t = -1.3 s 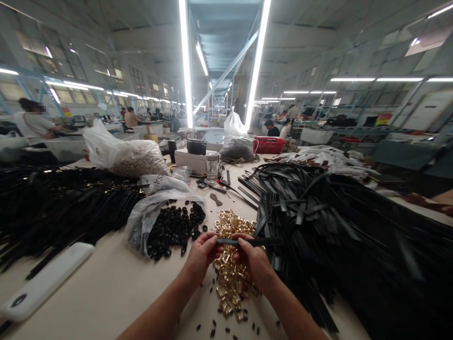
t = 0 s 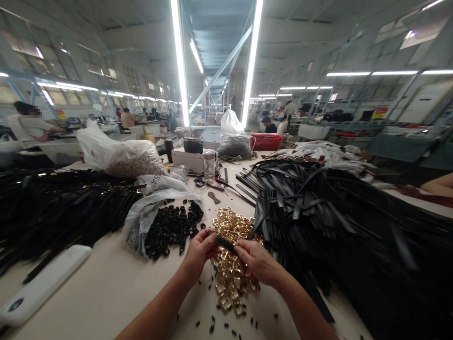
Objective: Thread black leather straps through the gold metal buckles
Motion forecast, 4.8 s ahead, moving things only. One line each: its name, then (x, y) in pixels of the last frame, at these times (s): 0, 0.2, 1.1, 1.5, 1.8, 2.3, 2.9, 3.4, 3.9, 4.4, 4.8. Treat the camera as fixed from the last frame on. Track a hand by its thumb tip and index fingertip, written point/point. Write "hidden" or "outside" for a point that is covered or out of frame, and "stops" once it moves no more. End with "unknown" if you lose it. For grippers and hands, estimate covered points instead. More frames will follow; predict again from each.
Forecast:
black leather strap: (231, 247) (228, 247) (234, 250) (236, 252) (236, 251) (230, 254) (227, 252) (229, 252) (238, 243) (238, 242) (232, 244)
small black keeper loop: hidden hidden hidden hidden hidden hidden hidden hidden hidden (213, 225) (218, 241)
left hand: (216, 234)/(216, 235) (217, 236)/(215, 237) (221, 241)/(220, 235) (228, 249)/(228, 247) (224, 244)/(223, 248) (224, 244)/(220, 254) (219, 237)/(217, 249) (219, 239)/(219, 250) (202, 229)/(209, 227) (215, 229)/(217, 224) (224, 242)/(221, 237)
right hand: (234, 248)/(238, 262) (233, 249)/(235, 257) (227, 251)/(230, 254) (232, 251)/(234, 257) (233, 250)/(235, 255) (236, 250)/(245, 263) (234, 245)/(231, 241) (226, 253)/(223, 251) (237, 243)/(237, 248) (238, 242)/(238, 247) (232, 244)/(235, 249)

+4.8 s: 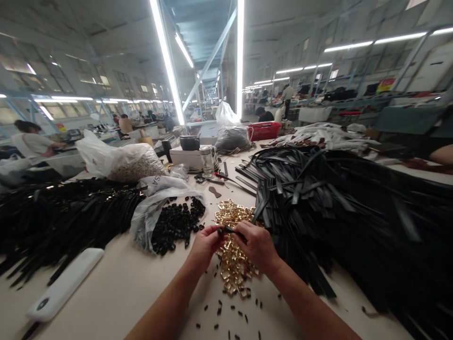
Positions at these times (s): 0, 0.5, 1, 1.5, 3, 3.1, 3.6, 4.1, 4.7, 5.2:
black leather strap: (234, 233) (235, 234) (233, 237) (235, 238) (242, 222) (242, 222) (238, 225) (234, 232) (228, 236) (228, 233)
small black keeper loop: (220, 231) (226, 232) (228, 237) hidden hidden hidden hidden hidden hidden hidden
left hand: (225, 232)/(223, 228) (224, 231)/(224, 228) (229, 235)/(230, 235) (227, 235)/(225, 234) (222, 255)/(223, 250) (222, 254)/(223, 252) (224, 242)/(222, 240) (220, 231)/(217, 233) (219, 232)/(217, 230) (224, 240)/(221, 237)
right hand: (233, 233)/(237, 238) (233, 234)/(237, 239) (232, 239)/(233, 241) (230, 241)/(231, 234) (246, 224)/(245, 226) (245, 225)/(245, 227) (241, 227)/(242, 231) (236, 234)/(236, 239) (232, 239)/(228, 243) (233, 236)/(230, 240)

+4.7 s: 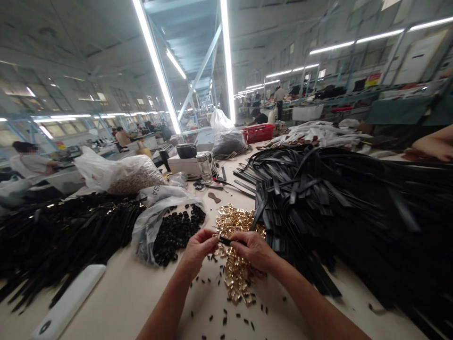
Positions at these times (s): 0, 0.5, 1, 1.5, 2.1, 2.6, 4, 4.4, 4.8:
gold metal buckle: (219, 239) (220, 241) (218, 242) (221, 249) (224, 245) (226, 247) (226, 244) hidden hidden
left hand: (219, 238)/(217, 236) (223, 246)/(221, 243) (219, 241)/(218, 241) (221, 243)/(220, 245) (222, 242)/(221, 237) (226, 243)/(222, 245) (224, 240)/(225, 238) (227, 241)/(225, 238) (224, 241)/(229, 236)
right hand: (231, 244)/(229, 249) (232, 241)/(231, 246) (230, 248)/(228, 252) (231, 252)/(229, 257) (232, 250)/(228, 255) (228, 247)/(232, 257) (231, 246)/(228, 250) (229, 243)/(231, 251) (231, 241)/(240, 250)

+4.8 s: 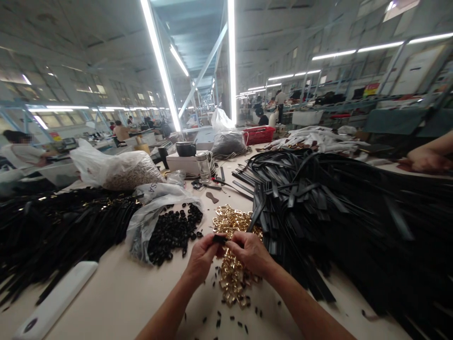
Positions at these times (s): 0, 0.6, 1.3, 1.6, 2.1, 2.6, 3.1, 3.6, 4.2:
black leather strap: (221, 239) (238, 251) (229, 231) (228, 222) (226, 206) (223, 216) (221, 219) (217, 224) (218, 224)
left hand: (222, 243)/(226, 238) (218, 246)/(218, 239) (221, 243)/(220, 242) (228, 245)/(227, 246) (210, 232)/(212, 231) (198, 232)/(199, 233) (206, 233)/(205, 236) (216, 232)/(215, 236) (226, 243)/(224, 239)
right hand: (228, 242)/(237, 252) (231, 236)/(233, 241) (222, 249)/(217, 240) (224, 243)/(217, 238) (231, 231)/(226, 237) (233, 232)/(235, 246) (230, 235)/(233, 247) (226, 240)/(231, 251) (226, 242)/(228, 251)

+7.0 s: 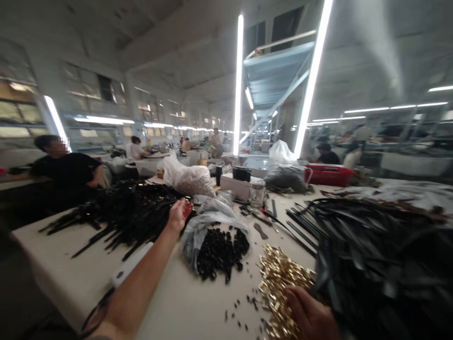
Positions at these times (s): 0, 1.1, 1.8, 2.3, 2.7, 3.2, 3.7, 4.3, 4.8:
black leather strap: hidden hidden hidden (303, 283) (294, 302) (297, 300) (326, 304) (319, 298) (300, 298)
left hand: (190, 199)/(188, 201) (285, 296)/(280, 276) (282, 293)/(280, 273) (275, 280)/(269, 264) (278, 284)/(276, 280) (276, 279)/(273, 279) (314, 330)/(307, 325) (287, 297)/(282, 292) (284, 293)/(279, 288)
right hand: (289, 294)/(284, 295) (314, 282)/(305, 270) (351, 292)/(348, 291) (320, 293)/(319, 303) (304, 307)/(309, 325) (304, 310)/(298, 308) (331, 285)/(313, 274) (347, 284)/(344, 278) (304, 304)/(298, 288)

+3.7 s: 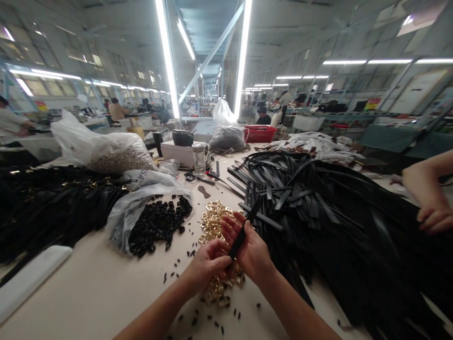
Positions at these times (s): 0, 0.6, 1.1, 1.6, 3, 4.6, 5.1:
black leather strap: (243, 233) (240, 230) (226, 237) (227, 243) (226, 242) hidden hidden
left hand: (232, 257)/(230, 253) (216, 240)/(213, 237) (214, 238)/(211, 235) (214, 238)/(213, 232) (217, 237)/(218, 246) unknown
right hand: (247, 219)/(236, 215) (258, 213)/(258, 209) (227, 240)/(225, 230) (222, 245)/(221, 241) (222, 244)/(220, 241) unknown

